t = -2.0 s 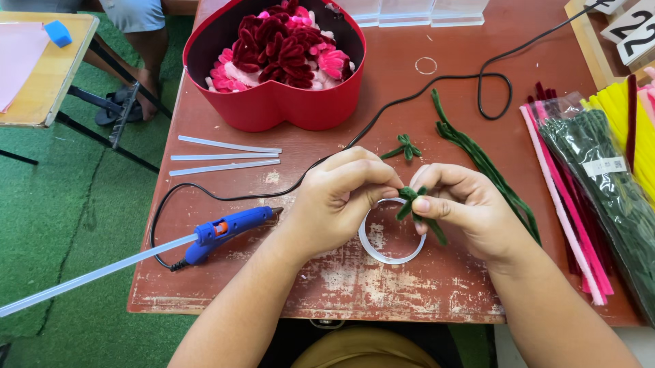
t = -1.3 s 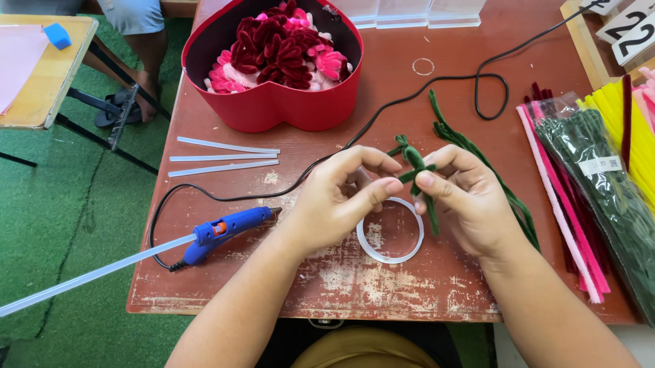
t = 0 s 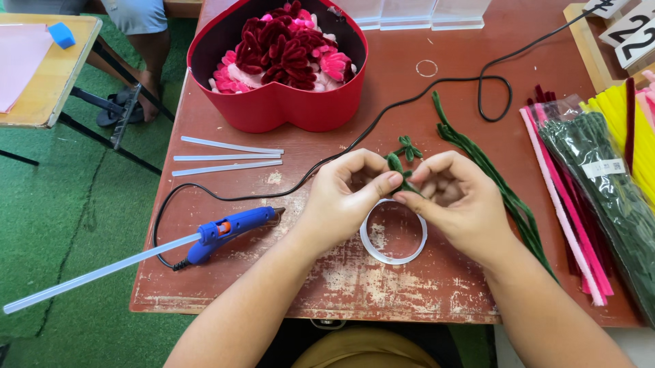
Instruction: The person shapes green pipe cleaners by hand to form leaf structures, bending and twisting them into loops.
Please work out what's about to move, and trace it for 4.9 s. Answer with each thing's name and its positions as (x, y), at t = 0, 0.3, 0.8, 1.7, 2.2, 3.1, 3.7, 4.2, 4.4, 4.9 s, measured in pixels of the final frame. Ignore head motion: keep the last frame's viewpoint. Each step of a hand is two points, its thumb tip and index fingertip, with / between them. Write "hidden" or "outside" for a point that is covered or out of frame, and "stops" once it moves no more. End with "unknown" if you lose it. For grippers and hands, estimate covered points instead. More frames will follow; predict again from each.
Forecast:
green pipe cleaner leaf: (399, 177) (395, 178) (402, 183) (403, 168) (405, 166) (409, 204) (403, 208) (405, 199) (415, 212) (413, 214)
left hand: (398, 175)/(395, 173) (397, 178)/(390, 182) (402, 189)/(394, 193) (396, 171)/(399, 175) (399, 171)/(395, 163) (393, 200)/(402, 195) (388, 209)/(392, 209) (397, 208)/(393, 202) (404, 211)/(418, 201) (400, 211)/(410, 210)
right hand: (403, 196)/(417, 177) (414, 177)/(412, 173) (415, 171)/(428, 168) (410, 175)/(416, 154) (410, 175)/(408, 171) (419, 203)/(414, 199) (407, 218)/(408, 211) (406, 208)/(406, 203) (420, 211)/(415, 208) (420, 213)/(413, 214)

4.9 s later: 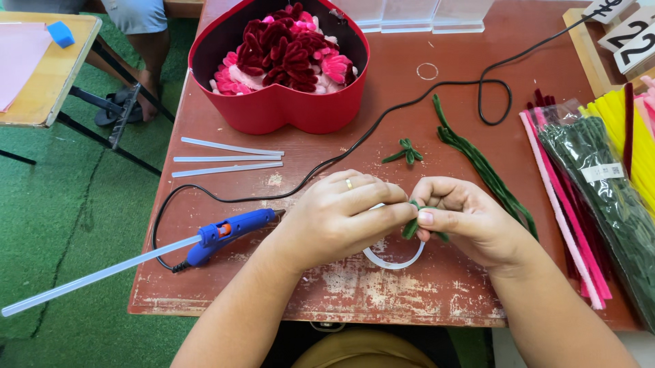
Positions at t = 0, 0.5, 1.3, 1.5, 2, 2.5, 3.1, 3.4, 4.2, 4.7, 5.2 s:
green pipe cleaner leaf: (413, 217) (403, 207) (410, 197) (407, 201) (407, 193) (410, 178) (408, 182) (405, 195) (398, 166) (396, 187) (398, 187)
left hand: (401, 214)/(411, 213) (389, 203)/(387, 207) (399, 191)/(407, 182) (399, 194)/(405, 190) (392, 182)/(395, 180) (397, 179)/(396, 171) (397, 180)/(396, 185) (396, 191)/(395, 196) (404, 176)/(399, 165) (392, 185)/(395, 188) (393, 185)/(395, 179)
right hand: (421, 216)/(413, 216) (399, 214)/(404, 208) (411, 200)/(414, 198) (408, 204)/(412, 202) (412, 199)/(415, 193) (416, 185)/(419, 178) (413, 183)/(414, 176) (410, 189)/(407, 186) (409, 184)/(415, 173) (412, 177)/(411, 171) (405, 189)/(409, 178)

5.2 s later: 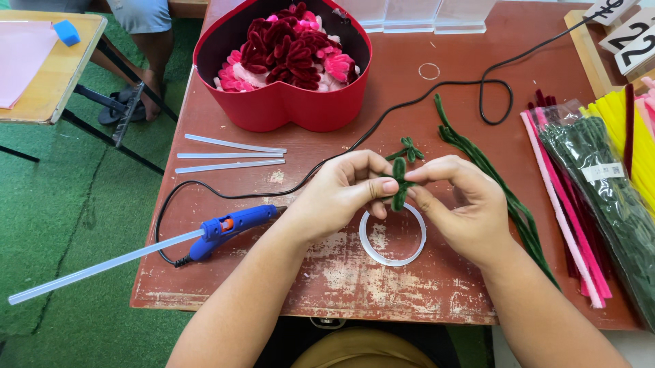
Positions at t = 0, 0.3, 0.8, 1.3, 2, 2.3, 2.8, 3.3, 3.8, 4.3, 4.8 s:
green pipe cleaner leaf: (400, 184) (403, 184) (409, 191) (425, 170) (412, 176) (413, 181) (413, 191) (405, 189) (402, 212) (394, 181) (397, 193)
left hand: (395, 183)/(397, 177) (399, 181)/(403, 171) (401, 186)/(398, 166) (410, 192)/(418, 157) (398, 183)/(406, 181) (397, 187)/(406, 187) (403, 198)/(404, 146) (405, 192)/(404, 183) (407, 213)/(407, 204) (396, 181)/(396, 175) (398, 193)/(398, 189)
right hand: (406, 186)/(411, 175) (409, 186)/(412, 178) (415, 181)/(410, 183) (440, 163)/(434, 161) (421, 182)/(413, 177) (420, 190)/(418, 182) (420, 196)/(426, 188) (410, 191)/(417, 190) (408, 214)/(393, 221) (400, 191)/(402, 181) (399, 201)/(390, 211)

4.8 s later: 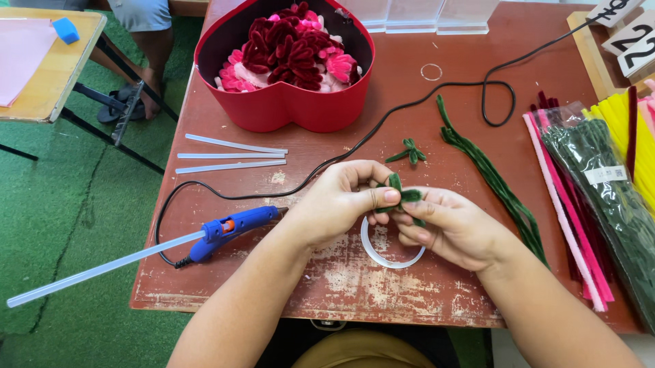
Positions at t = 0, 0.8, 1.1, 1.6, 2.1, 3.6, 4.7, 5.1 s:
green pipe cleaner leaf: (399, 194) (401, 193) (399, 199) (396, 185) (400, 190) (405, 181) (396, 186) (404, 183)
left hand: (400, 195)/(400, 190) (401, 191)/(402, 190) (397, 200)/(399, 197) (394, 183)/(394, 183) (400, 192)/(402, 174) (391, 185)/(390, 184) (395, 174)/(391, 172) (406, 174)/(398, 185)
right hand: (401, 202)/(392, 212) (410, 200)/(395, 200) (409, 203)/(397, 205) (400, 197)/(406, 188) (404, 201)/(397, 191) (407, 189)/(409, 178) (398, 196)/(398, 184) (397, 191)/(406, 184)

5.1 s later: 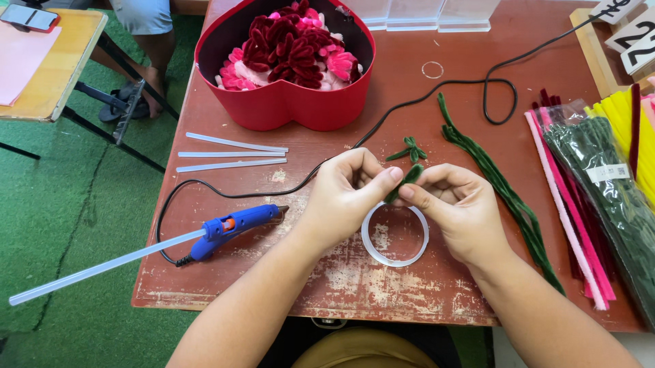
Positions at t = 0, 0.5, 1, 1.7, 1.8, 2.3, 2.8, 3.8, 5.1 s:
green pipe cleaner leaf: (404, 182) (411, 170) (415, 159) (404, 178) (404, 178) (406, 172) (411, 170) stops
left hand: (407, 173)/(399, 184) (397, 165)/(396, 173) (402, 169)/(400, 160) (395, 164)/(397, 175) (395, 167)/(397, 176) (399, 169)/(401, 160) (407, 170)/(404, 160) (402, 167)/(402, 166) (400, 164)/(400, 159)
right hand: (398, 190)/(407, 183) (431, 170)/(423, 161) (417, 176)/(419, 168) (407, 185)/(435, 187) (406, 185)/(434, 188) (432, 170)/(425, 157) (409, 179)/(414, 167) (404, 182)/(407, 169) (409, 172)/(414, 163)

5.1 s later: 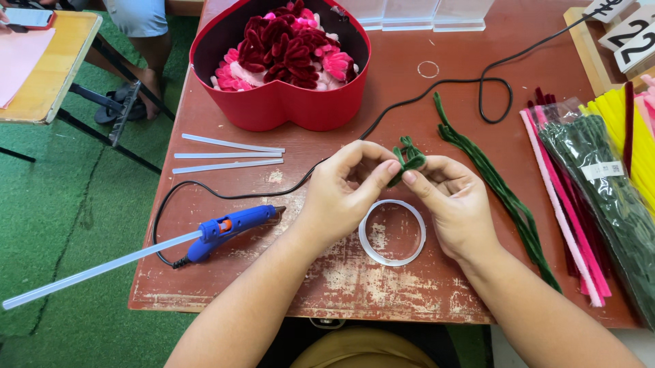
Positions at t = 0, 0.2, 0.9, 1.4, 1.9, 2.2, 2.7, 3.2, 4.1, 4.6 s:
green pipe cleaner leaf: (404, 167) (402, 170) (403, 181) (410, 179) (400, 181) (403, 174) (399, 179) (411, 165) (389, 150) (383, 161)
bunch of loose green pipe cleaners: (489, 172) (489, 172) (489, 172) (489, 172) (489, 172) (489, 172) (489, 172) (489, 172) (489, 172) (484, 159)
left hand: (396, 164)/(396, 159) (391, 158)/(393, 166) (396, 175)/(395, 173) (402, 183)/(398, 176) (389, 170)/(383, 180) (391, 164)/(392, 164) (387, 159)/(387, 163) (394, 170)/(393, 176) (370, 157)/(367, 164) (368, 165)/(372, 144)
right hand: (405, 171)/(410, 162) (402, 174)/(407, 162) (399, 187)/(398, 166) (402, 188)/(406, 180) (398, 194)/(407, 186) (403, 185)/(411, 178) (408, 179)/(405, 172) (420, 172)/(420, 163) (510, 131)/(504, 124) (479, 165)/(480, 153)

